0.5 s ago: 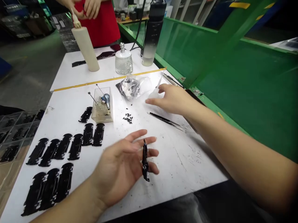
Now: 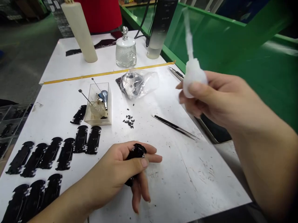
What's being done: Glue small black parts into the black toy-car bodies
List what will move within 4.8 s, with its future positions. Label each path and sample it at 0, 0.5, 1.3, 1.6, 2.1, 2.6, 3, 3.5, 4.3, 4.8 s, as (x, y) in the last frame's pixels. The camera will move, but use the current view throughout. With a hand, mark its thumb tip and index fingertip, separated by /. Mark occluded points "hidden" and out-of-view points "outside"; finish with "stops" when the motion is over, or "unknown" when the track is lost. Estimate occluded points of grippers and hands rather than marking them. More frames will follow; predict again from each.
black toy-car body: (135, 161) (139, 154) stops
small white glue squeeze bottle: (194, 77) (197, 103) (188, 110) (187, 110) (188, 110) (187, 111) (187, 111) (189, 110) (189, 110) hidden
left hand: (151, 157)/(155, 156) (149, 148)/(155, 157) (151, 151)/(158, 156) stops
right hand: (185, 84)/(183, 90) (180, 90)/(201, 118) (172, 101)/(193, 121) (167, 103)/(193, 120) (168, 103)/(196, 118) (170, 101)/(181, 121) (172, 101)/(181, 123) (172, 102)/(204, 126) (174, 103)/(205, 128) unknown

